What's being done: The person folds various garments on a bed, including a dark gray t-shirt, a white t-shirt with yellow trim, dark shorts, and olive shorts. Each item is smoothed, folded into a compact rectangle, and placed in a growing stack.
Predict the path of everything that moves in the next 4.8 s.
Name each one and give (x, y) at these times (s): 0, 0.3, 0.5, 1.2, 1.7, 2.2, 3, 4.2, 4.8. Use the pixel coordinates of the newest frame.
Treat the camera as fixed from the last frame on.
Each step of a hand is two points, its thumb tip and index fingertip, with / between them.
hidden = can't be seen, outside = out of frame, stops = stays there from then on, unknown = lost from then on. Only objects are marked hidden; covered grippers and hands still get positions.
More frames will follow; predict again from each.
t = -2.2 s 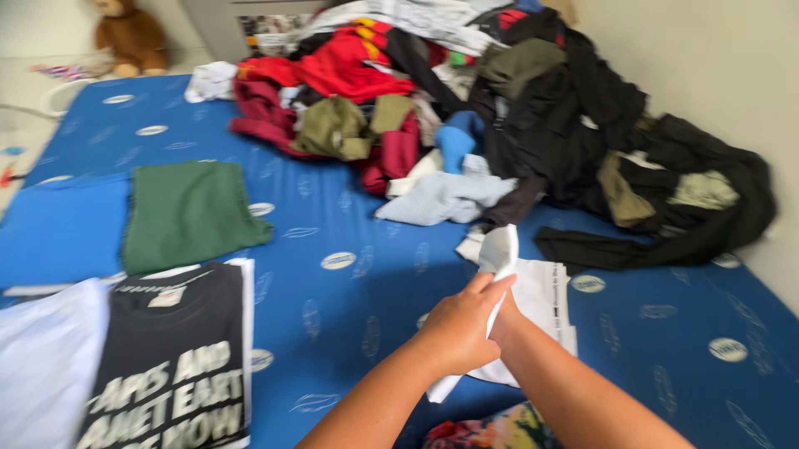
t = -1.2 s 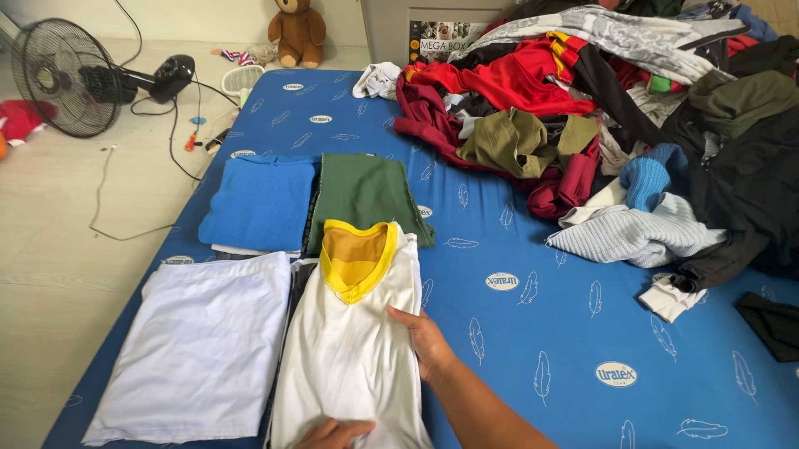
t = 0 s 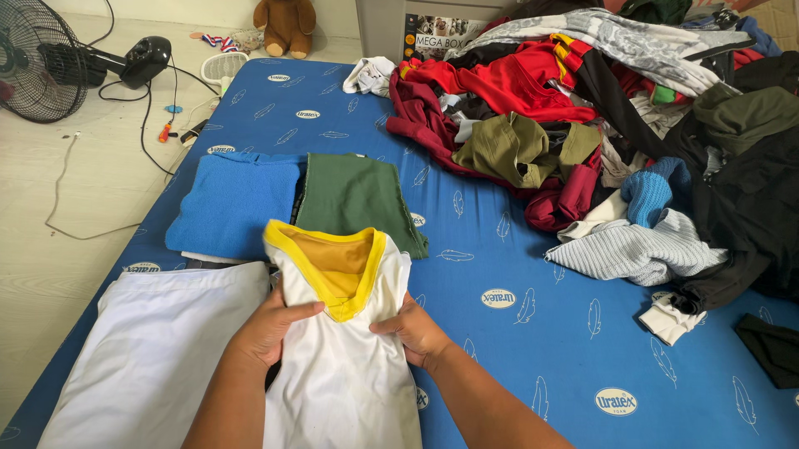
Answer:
white shirt with yellow V-neck: (340, 349) (335, 353) (332, 351) (320, 301) stops
dark gray pants: (714, 284) (714, 284) (714, 284) (714, 284) (714, 284) (714, 281) (689, 391) outside (618, 408)
left hand: (320, 307)/(306, 263) (261, 302)/(229, 272) (347, 365)/(328, 325) (467, 349)/(457, 300) (645, 364)/(629, 339) (667, 321)/(676, 303) outside outside (607, 407)/(546, 341)
right hand: (371, 329)/(373, 279) (379, 330)/(399, 282) (365, 375)/(395, 309) (524, 412)/(524, 361) (684, 322)/(689, 307) (702, 305)/(701, 297) (702, 336)/(696, 315) (748, 373)/(728, 360) outside/(546, 446)

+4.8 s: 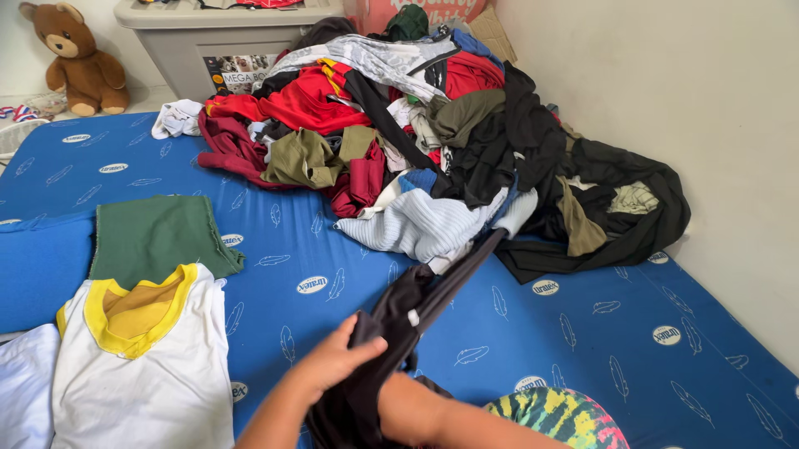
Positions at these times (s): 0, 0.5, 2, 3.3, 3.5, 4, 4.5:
dark gray pants: (387, 337) (382, 354) (409, 349) (475, 362) (515, 349) (545, 344) (547, 354)
left hand: (383, 339)/(352, 307) (399, 373)/(388, 362) (357, 344)/(363, 304) (513, 332)/(503, 304) (527, 324)/(528, 294) (495, 357)/(513, 332) (453, 443)/(436, 415)
right hand: (365, 413)/(345, 390) outside/(357, 430) (507, 279)/(505, 271) (530, 324)/(524, 310) (561, 301)/(555, 297) (602, 293)/(593, 286) (617, 276)/(613, 273)

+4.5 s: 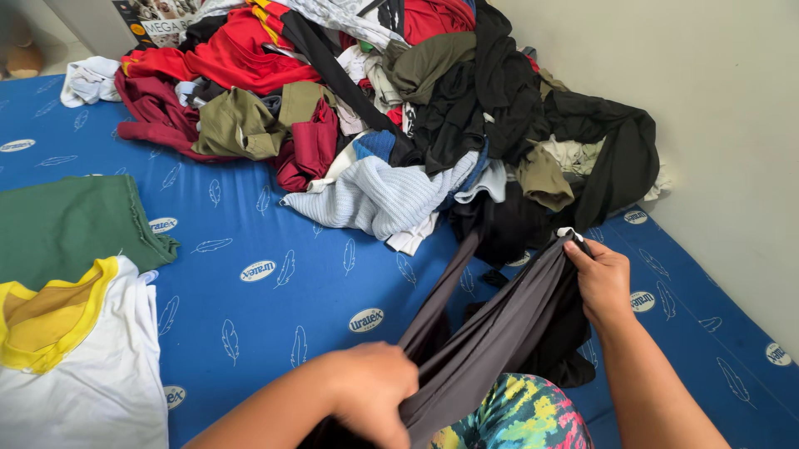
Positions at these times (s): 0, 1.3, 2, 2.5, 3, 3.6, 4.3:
dark gray pants: (493, 337) (435, 343) (372, 343) (371, 337) (370, 334) (383, 338) (373, 331)
left hand: (390, 442)/(376, 410) (289, 407)/(322, 372) (175, 360)/(187, 343) (121, 393)/(138, 383) (221, 310)/(222, 294) (243, 371)/(244, 354) (145, 320)/(136, 309)
right hand: (572, 244)/(568, 240) (519, 278)/(517, 269) (479, 291)/(479, 275) (505, 264)/(515, 264) (426, 270)/(425, 264) (416, 294)/(423, 280) (424, 268)/(435, 260)

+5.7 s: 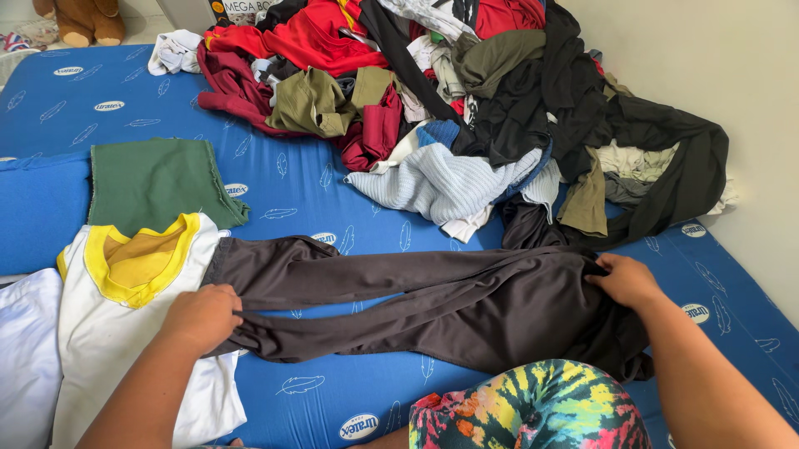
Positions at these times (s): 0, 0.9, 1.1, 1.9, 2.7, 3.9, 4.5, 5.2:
dark gray pants: (437, 303) (430, 297) (430, 296) (501, 152) (472, 262) (393, 285) (459, 291) (479, 294)
left hand: (237, 321)/(235, 311) (167, 277)/(159, 269) (146, 274)/(135, 266) (218, 177)/(212, 158) (234, 262)/(209, 274) (104, 253)/(108, 217) (311, 247)/(312, 227) (338, 274)/(320, 253)
right hand: (587, 279)/(596, 267) (625, 246)/(626, 235) (646, 254)/(652, 247) unknown

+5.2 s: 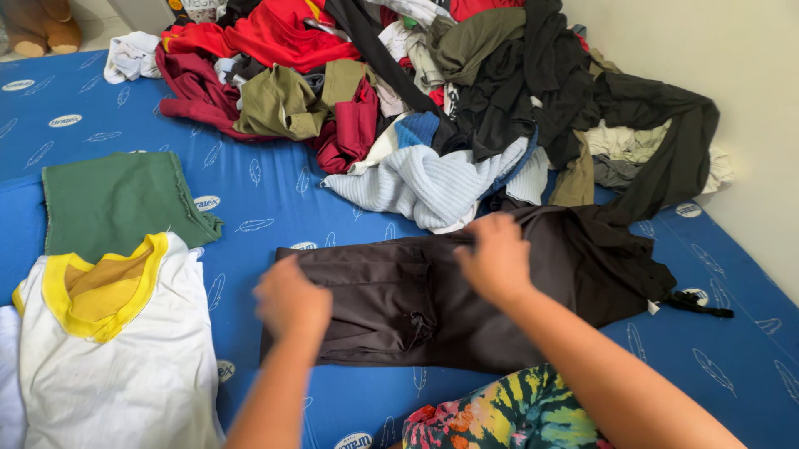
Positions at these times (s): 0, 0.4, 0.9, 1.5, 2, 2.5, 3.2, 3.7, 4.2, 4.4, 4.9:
dark gray pants: (462, 299) (468, 293) (445, 296) (311, 310) (355, 312) (382, 303) (403, 309) (374, 326) (358, 324) (359, 323) (247, 314)
left hand: (312, 289)/(293, 268) (307, 321)/(280, 263) (272, 329)/(264, 273) (94, 326)/(88, 258) (303, 293)/(293, 240) (451, 336)/(452, 289) (343, 302)/(307, 276) (300, 333)/(310, 292) (296, 346)/(289, 291) (296, 344)/(288, 288) (184, 331)/(181, 256)
right hand: (461, 255)/(473, 232) (414, 291)/(413, 275) (388, 279)/(402, 246) (404, 301)/(400, 278) (434, 249)/(440, 230) (463, 256)/(461, 250) (406, 296)/(440, 266) (339, 319)/(378, 269) (419, 279)/(454, 251) (421, 284)/(464, 262) (309, 278)/(327, 232)

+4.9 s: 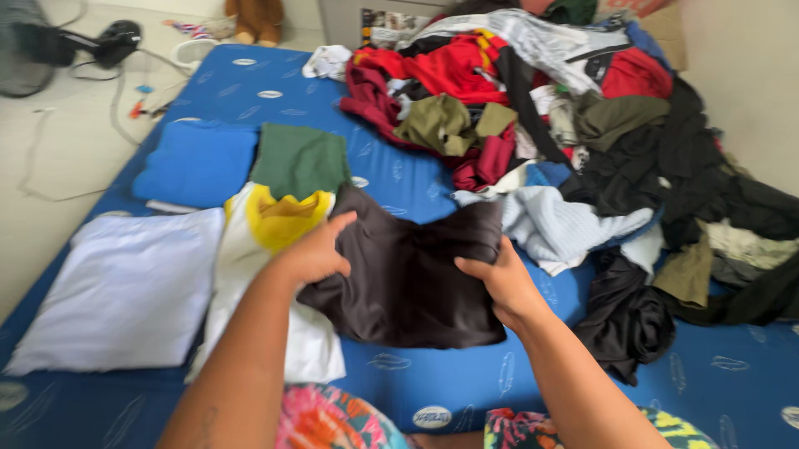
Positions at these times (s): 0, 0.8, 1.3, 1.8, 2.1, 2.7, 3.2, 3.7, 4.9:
dark gray pants: (406, 277) (399, 220) (403, 200) (398, 179) (404, 181) (422, 189) stops
olive shorts with checkered stripe: (443, 125) (443, 125) (442, 105) (486, 114) (494, 126) (515, 154) (535, 230) (510, 352) (450, 343)
left hand: (345, 276)/(355, 218) (422, 302)/(371, 273) (447, 207)/(432, 177) (441, 162)/(424, 142) (442, 160)/(417, 141) (461, 242)/(451, 228) (454, 300)/(445, 281) (446, 331)/(427, 300) (361, 260)/(365, 253)
right hand: (461, 266)/(477, 235) (411, 156)/(402, 119) (454, 152)/(439, 122) (476, 126)/(488, 99) (490, 140)/(509, 116) (533, 190)/(523, 176) (559, 350)/(552, 342) (529, 325)/(528, 295) (539, 328)/(559, 304)

